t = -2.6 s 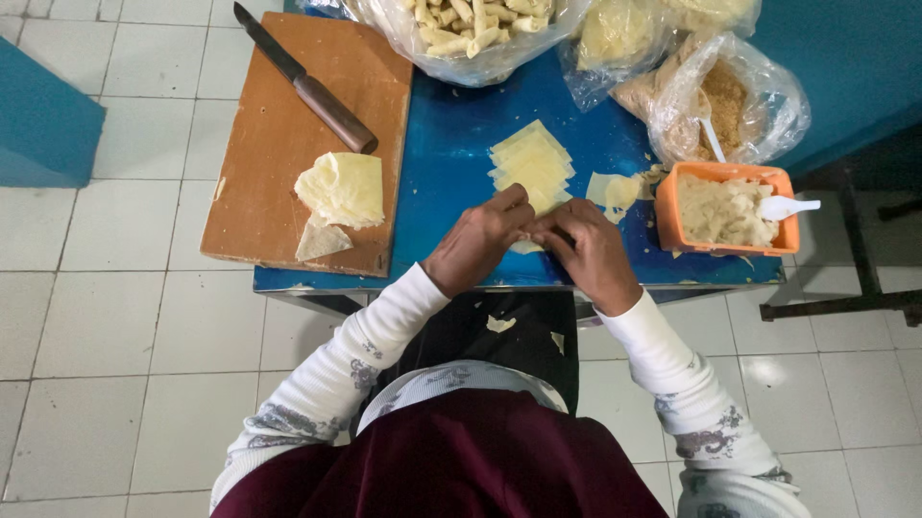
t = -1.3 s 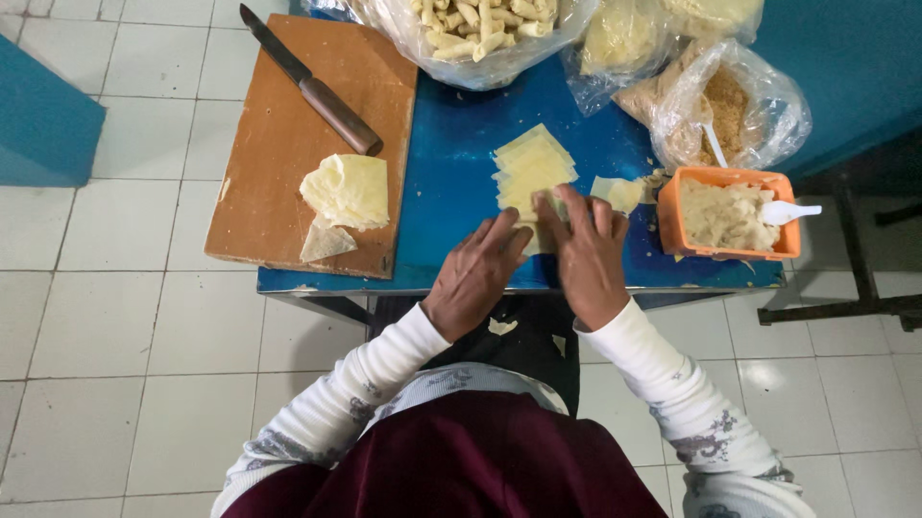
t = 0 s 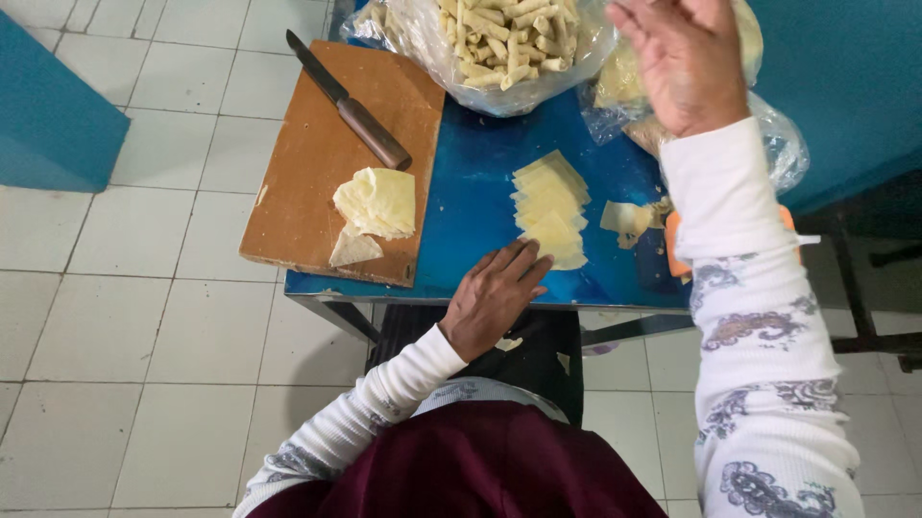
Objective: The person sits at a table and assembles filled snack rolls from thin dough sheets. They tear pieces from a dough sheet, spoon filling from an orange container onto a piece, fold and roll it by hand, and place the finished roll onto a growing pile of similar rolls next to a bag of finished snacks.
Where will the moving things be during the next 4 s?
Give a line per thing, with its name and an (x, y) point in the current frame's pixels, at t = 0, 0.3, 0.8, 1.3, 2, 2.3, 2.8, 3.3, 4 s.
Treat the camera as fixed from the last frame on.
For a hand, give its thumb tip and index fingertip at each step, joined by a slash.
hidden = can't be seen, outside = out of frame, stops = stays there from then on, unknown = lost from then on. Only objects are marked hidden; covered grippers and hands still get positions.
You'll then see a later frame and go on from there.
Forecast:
white plastic spoon for brown filling: (717, 173) (717, 173) (710, 163) (730, 163) (732, 157) (625, 206) (567, 254) (563, 256) (733, 171)
left hand: (540, 293)/(549, 258) (542, 296)/(552, 262) (541, 299)/(549, 263) (537, 301)/(547, 262) (518, 260)/(504, 241) (516, 259)/(507, 246) (510, 262)/(513, 253) (512, 259)/(518, 245) (517, 255)/(518, 248)

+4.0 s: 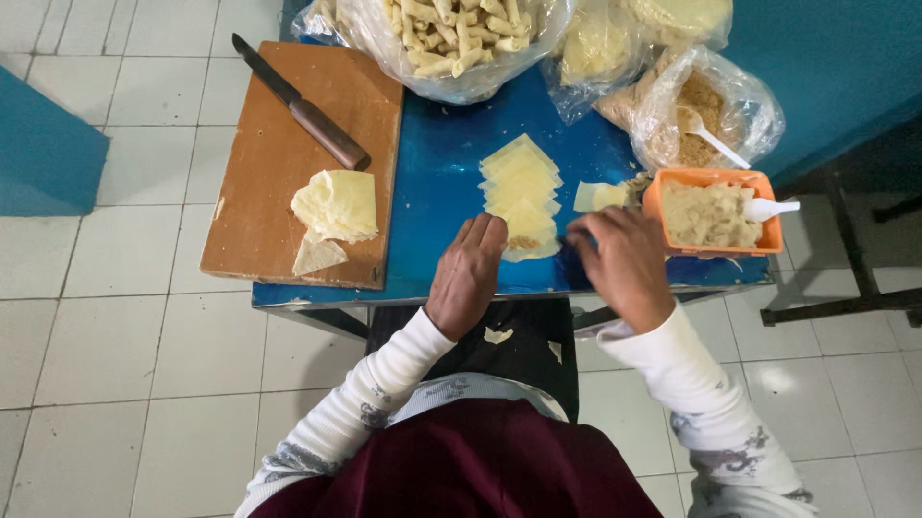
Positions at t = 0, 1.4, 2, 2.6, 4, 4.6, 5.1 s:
left hand: (496, 245)/(496, 238) (514, 232)/(516, 228) (512, 242)/(515, 235) (520, 238)/(515, 234) (512, 222)/(512, 224) (519, 227)/(512, 225) (512, 234)/(513, 215)
right hand: (580, 233)/(582, 228) (538, 227)/(539, 220) (536, 240)/(534, 229) (534, 235)/(535, 227) (532, 234)/(538, 224) (541, 237)/(537, 217) (531, 227)/(533, 216)

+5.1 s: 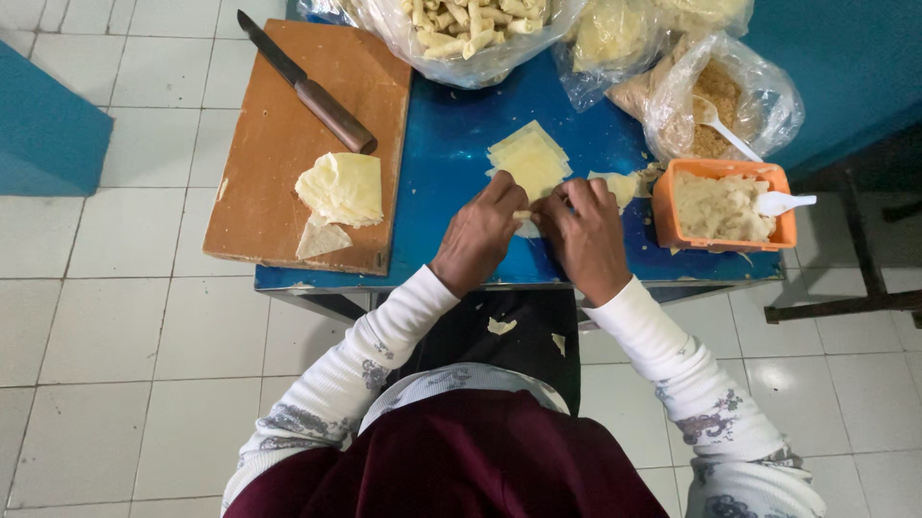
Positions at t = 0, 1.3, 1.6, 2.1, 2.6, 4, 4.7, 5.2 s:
white plastic spoon for brown filling: (723, 129) (723, 129) (723, 129) (714, 122) (718, 137) (551, 211) (741, 113) (721, 132)
left hand: (519, 224)/(520, 205) (526, 262)/(527, 230) (527, 266)/(532, 231) (525, 266)/(531, 230) (522, 265)/(529, 231) (505, 210)/(501, 214) (522, 237)/(516, 209) (523, 237)/(524, 206)
right hand: (538, 217)/(541, 206) outside (726, 87)/(728, 93) (722, 126)/(732, 128) (736, 133)/(736, 132) (584, 215)/(586, 209) (776, 136)/(772, 138) (560, 222)/(569, 211)

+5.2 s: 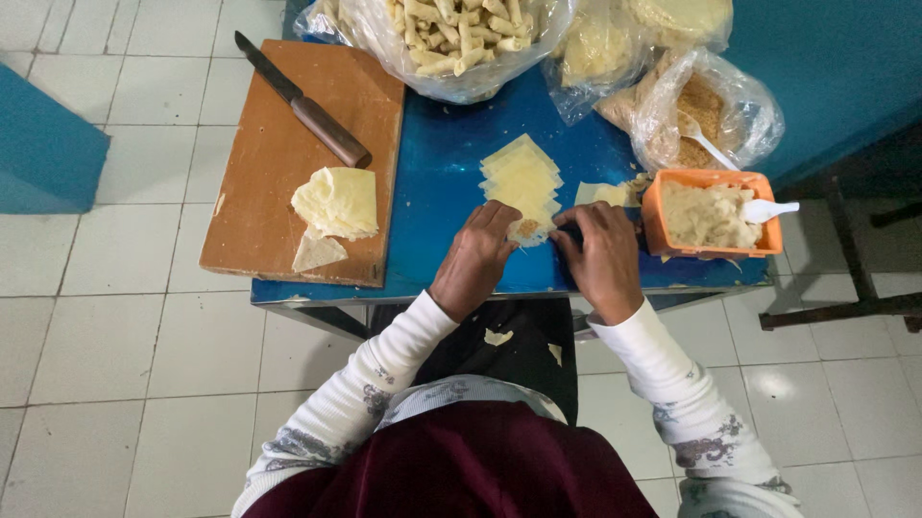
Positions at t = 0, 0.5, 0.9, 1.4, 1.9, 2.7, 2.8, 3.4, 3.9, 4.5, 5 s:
thin dough wrapper for a snack roll: (530, 227) (527, 227) (524, 227) (524, 222) (520, 221) (527, 207) (531, 192) (519, 185) (520, 212) (516, 228) (514, 233)
left hand: (517, 247)/(517, 217) (519, 247)/(519, 217) (513, 231)/(516, 222) (506, 217)/(516, 213) (518, 221)/(514, 218) (501, 244)/(509, 221) (504, 248)/(513, 222) (513, 252)/(516, 227) (520, 228)/(510, 188) (517, 232)/(511, 222) (516, 239)/(513, 229)
right hand: (553, 232)/(561, 221) (554, 231)/(547, 217) (543, 225)/(542, 220) (536, 222)/(531, 213) (530, 230)/(532, 217) (540, 226)/(524, 200) (542, 219)/(522, 188) (525, 193)/(514, 147) (540, 202)/(536, 203) (535, 232)/(544, 217) (529, 239)/(544, 225)

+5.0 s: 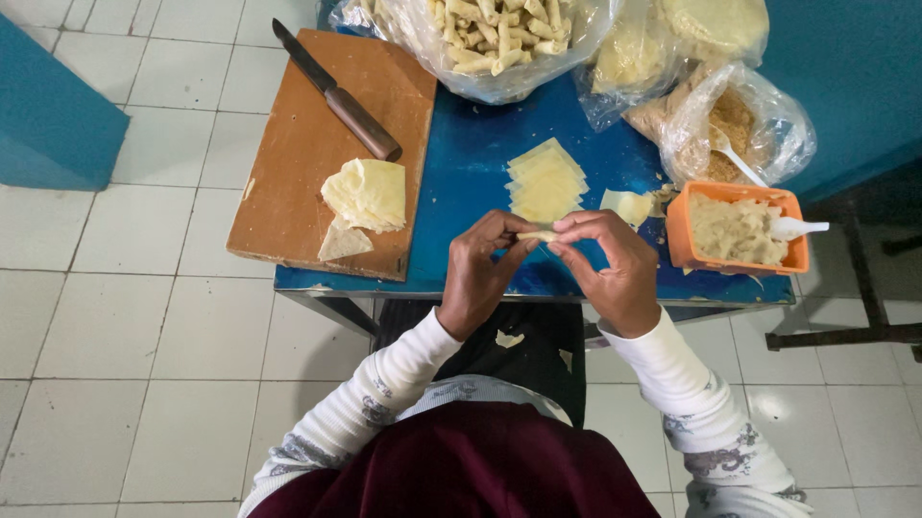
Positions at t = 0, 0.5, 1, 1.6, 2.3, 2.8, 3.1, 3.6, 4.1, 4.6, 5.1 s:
white plastic spoon for brown filling: (735, 158) (735, 158) (735, 158) (735, 158) (735, 158) (735, 158) (735, 158) (735, 158) (741, 152) (743, 160) (592, 202)
thin dough wrapper for a snack roll: (537, 236) (538, 240) (544, 246) (543, 247) (549, 252) (552, 168) hidden hidden hidden hidden hidden
left hand: (536, 242)/(534, 232) (532, 247)/(533, 230) (536, 251)/(537, 239) (541, 254)/(538, 244) (540, 258)/(542, 243) (528, 248)/(516, 212) (519, 244)/(510, 213) (520, 227)/(507, 207) (526, 224)/(511, 208) (523, 218)/(511, 204) (520, 218)/(518, 196)
right hand: (550, 243)/(567, 230) (555, 256)/(561, 236) (570, 247)/(569, 239) (557, 256)/(571, 246) (552, 268)/(567, 235) (556, 160)/(549, 143) unknown

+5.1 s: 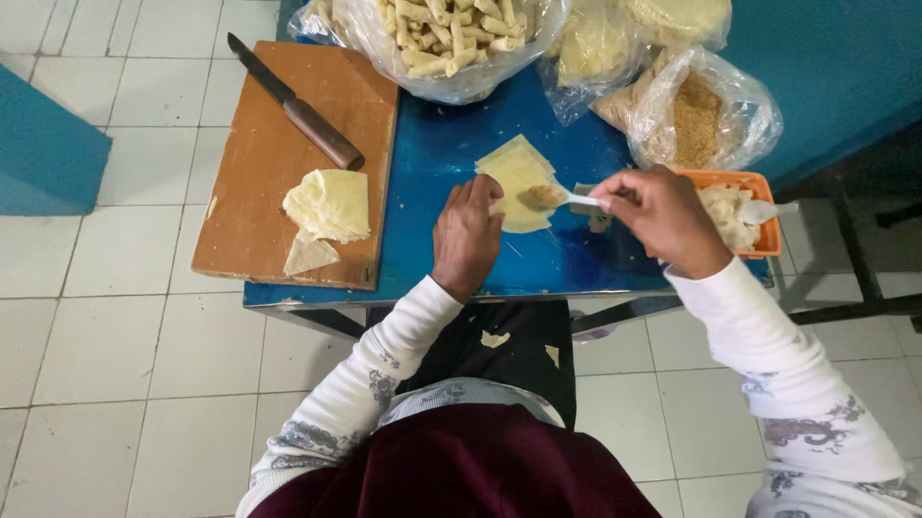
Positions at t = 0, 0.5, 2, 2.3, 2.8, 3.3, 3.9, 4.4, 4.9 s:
white plastic spoon for brown filling: (563, 197) (540, 211) (702, 138) stops
thin dough wrapper for a snack roll: (521, 211) (522, 214) (523, 212) (519, 216) (516, 216) (518, 212) (516, 213) (516, 206) (525, 185)
left hand: (497, 216)/(493, 195) (498, 207)/(501, 185) (508, 238)/(510, 202) (509, 234)/(512, 202) (511, 219)/(513, 210) (510, 200)/(513, 200) (517, 207)/(512, 201) (509, 192)/(510, 191) (508, 209)/(508, 188)
right hand: (603, 202)/(599, 198) (571, 220)/(568, 214) (555, 221)/(562, 218) (545, 227)/(541, 211) (531, 219)/(531, 210) (529, 206)/(530, 197) (527, 216)/(531, 207) (527, 213)/(529, 200) (539, 206)/(525, 170)

